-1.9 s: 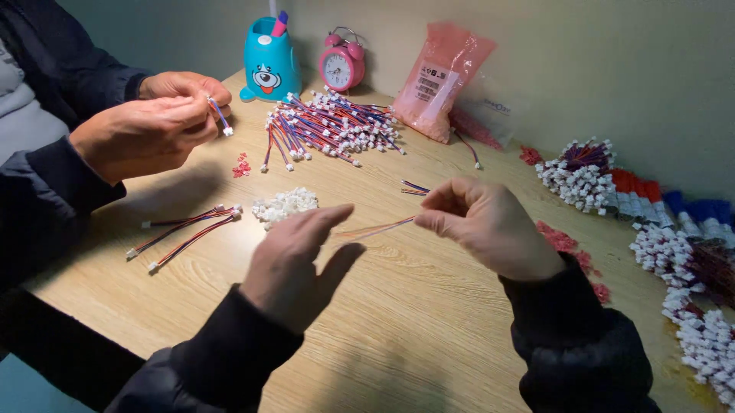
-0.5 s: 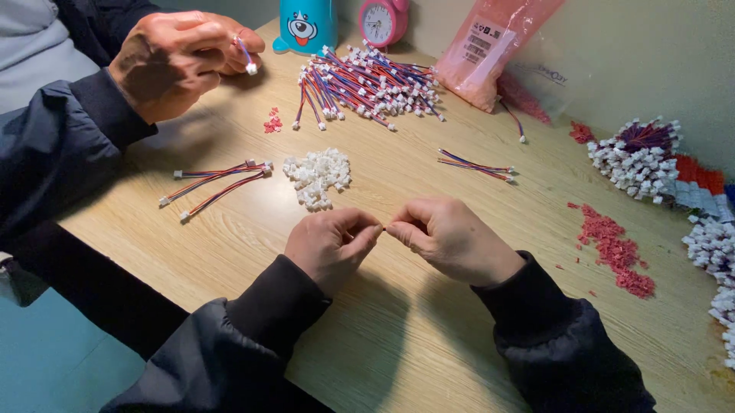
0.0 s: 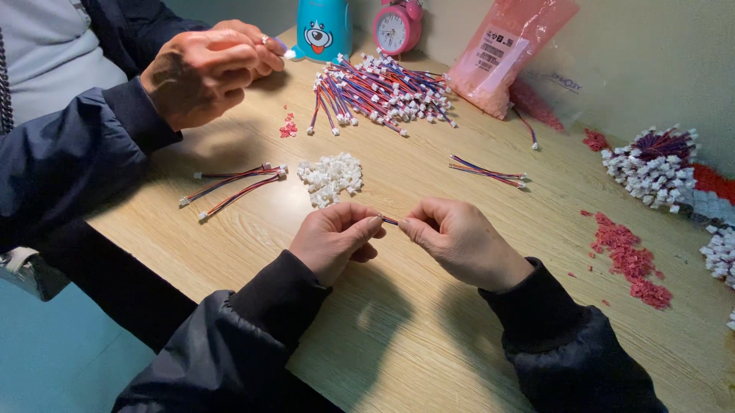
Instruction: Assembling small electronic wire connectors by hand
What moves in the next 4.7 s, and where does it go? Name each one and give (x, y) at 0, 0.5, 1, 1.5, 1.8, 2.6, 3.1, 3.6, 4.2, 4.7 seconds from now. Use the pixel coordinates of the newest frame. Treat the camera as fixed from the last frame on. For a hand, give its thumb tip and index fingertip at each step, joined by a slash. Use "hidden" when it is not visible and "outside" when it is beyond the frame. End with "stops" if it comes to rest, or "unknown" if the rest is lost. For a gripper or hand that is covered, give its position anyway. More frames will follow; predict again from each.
multicolored wire harness: (393, 221) (392, 221) (387, 231) (373, 243) (373, 246) (383, 236) (391, 235) (390, 234) stops
small white connector housing: hidden hidden hidden hidden (317, 210) (353, 222) (376, 230) (380, 231) (379, 230) (376, 224)
left hand: (382, 222)/(381, 218) (382, 220)/(380, 220) (378, 231)/(381, 227) (298, 211)/(299, 200) (320, 218)/(317, 203) (358, 206)/(359, 198) (373, 232)/(378, 224) (377, 233)/(377, 229) (378, 229)/(378, 229) (369, 222)/(374, 222)
right hand: (405, 226)/(406, 232) (404, 222)/(405, 228) (397, 231)/(390, 236) (381, 244)/(381, 250) (380, 247)/(381, 252) (390, 237)/(391, 241) (395, 234)/(398, 238) stops

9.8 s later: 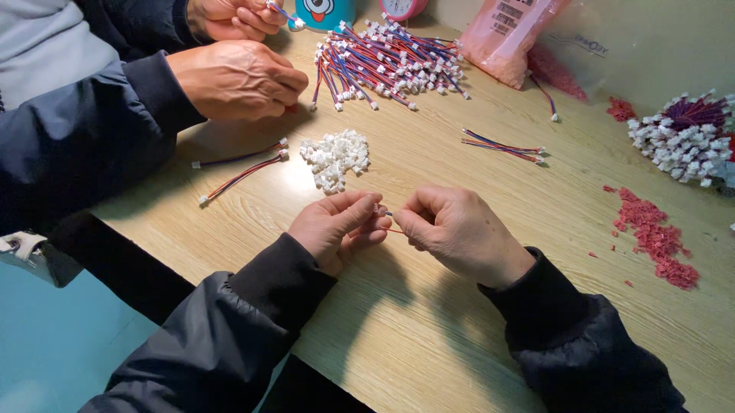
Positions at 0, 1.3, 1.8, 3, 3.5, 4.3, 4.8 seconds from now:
multicolored wire harness: (390, 216) (390, 229) (393, 223) (395, 208) (396, 212) (235, 157) (236, 158)
small white connector housing: (380, 209) (385, 216) (382, 212) (377, 207) (380, 208) (197, 170) (197, 174)
left hand: (374, 198)/(380, 199) (384, 211)/(384, 208) (379, 205)/(383, 202) (370, 199)/(372, 190) (374, 201)/(374, 188) (194, 161)/(186, 159) (300, 163)/(296, 137)
right hand: (399, 220)/(406, 226) (394, 218)/(403, 225) (398, 213)/(399, 222) (399, 211)/(409, 218) (389, 212)/(401, 214) (531, 164)/(534, 166) (540, 152)/(543, 167)

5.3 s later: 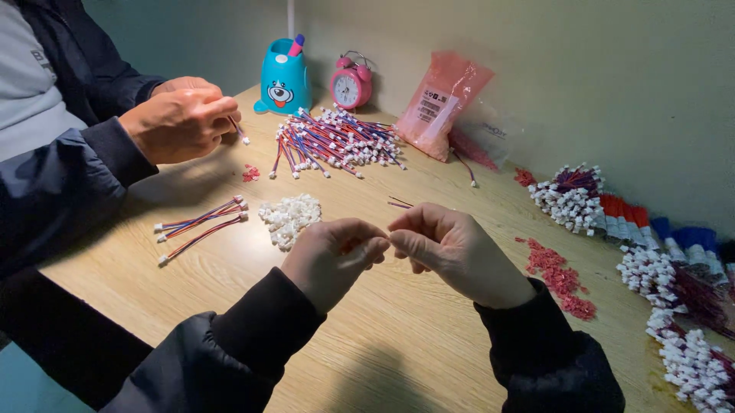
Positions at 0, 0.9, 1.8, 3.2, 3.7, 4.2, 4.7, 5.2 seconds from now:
multicolored wire harness: (388, 235) (351, 265) (348, 255) (349, 257) (345, 261) (340, 270) (335, 289) (335, 290)
left hand: (384, 244)/(388, 243) (348, 268)/(349, 270) (338, 253)/(341, 255) (339, 257)/(340, 255) (331, 255)/(332, 258) (334, 267)/(336, 270) (290, 251)/(288, 241) (301, 244)/(298, 242)
right hand: (388, 236)/(388, 235) (358, 265)/(359, 268) (361, 261)/(360, 265) (358, 265)/(360, 267) (359, 268)/(359, 270) (349, 275)/(350, 277) (342, 290)/(343, 294) (341, 294)/(344, 297)

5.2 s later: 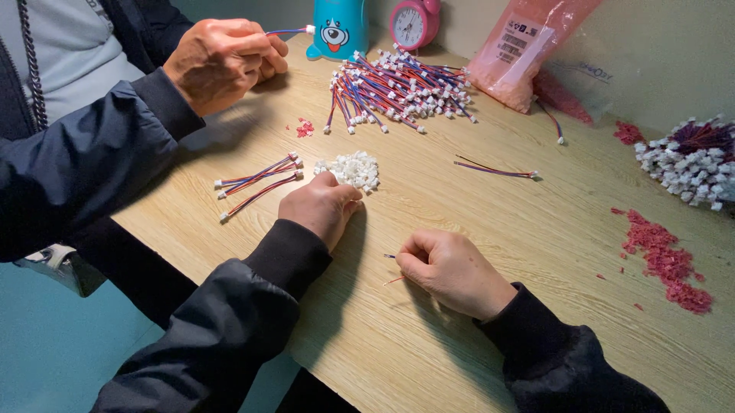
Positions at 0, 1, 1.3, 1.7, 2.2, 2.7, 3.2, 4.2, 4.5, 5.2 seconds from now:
multicolored wire harness: (395, 259) (407, 223) (406, 224) (404, 223) (407, 226) (404, 229) (404, 223) (401, 178) (400, 179) (405, 183)
small white connector housing: hidden (393, 219) (392, 220) (391, 221) (393, 222) (393, 224) (393, 219) (392, 174) (392, 176) (399, 183)
left hand: (356, 205)/(353, 203) (387, 214)/(395, 212) (387, 218)/(395, 215) (386, 218)/(394, 215) (386, 220)/(393, 216) (390, 220)/(394, 215) (392, 224)/(395, 216) (391, 175)/(397, 178) (391, 176)/(396, 179) (392, 188)/(395, 182)
right hand: (400, 262)/(402, 266) (414, 226)/(416, 231) (412, 226)/(415, 231) (410, 228)/(414, 233) (412, 225)/(418, 235) (410, 227)/(413, 235) (412, 224)/(412, 229) (408, 189)/(410, 192) stops

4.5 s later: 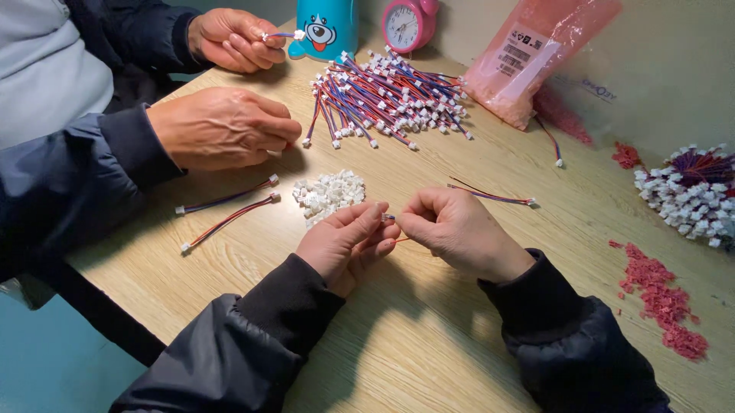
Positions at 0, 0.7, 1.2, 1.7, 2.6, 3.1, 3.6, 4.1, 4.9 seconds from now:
multicolored wire harness: (393, 219) (397, 224) (393, 231) (408, 223) (403, 220) (395, 221) (210, 178) (232, 208) (232, 208)
multicolored wire harness: (493, 196) (493, 196) (493, 196) (493, 196) (493, 196) (493, 196) (491, 194) (462, 189) (425, 228)
small white connector housing: (384, 217) (389, 221) (384, 218) (380, 215) (382, 218) (375, 216) (157, 185) (188, 212) (188, 212)
left hand: (381, 207)/(387, 208) (382, 219)/(386, 209) (387, 227)/(391, 218) (374, 215)/(378, 206) (379, 216)/(383, 209) (372, 218)/(374, 207) (152, 184)/(152, 175) (382, 214)/(387, 180) (394, 235)/(398, 237)
right hand: (399, 222)/(403, 225) (399, 225)/(405, 229) (398, 231)/(398, 232) (383, 235)/(383, 234) (404, 225)/(412, 229) (391, 222)/(394, 228) (539, 211)/(523, 191) (509, 200)/(502, 200) (457, 228)/(451, 212)

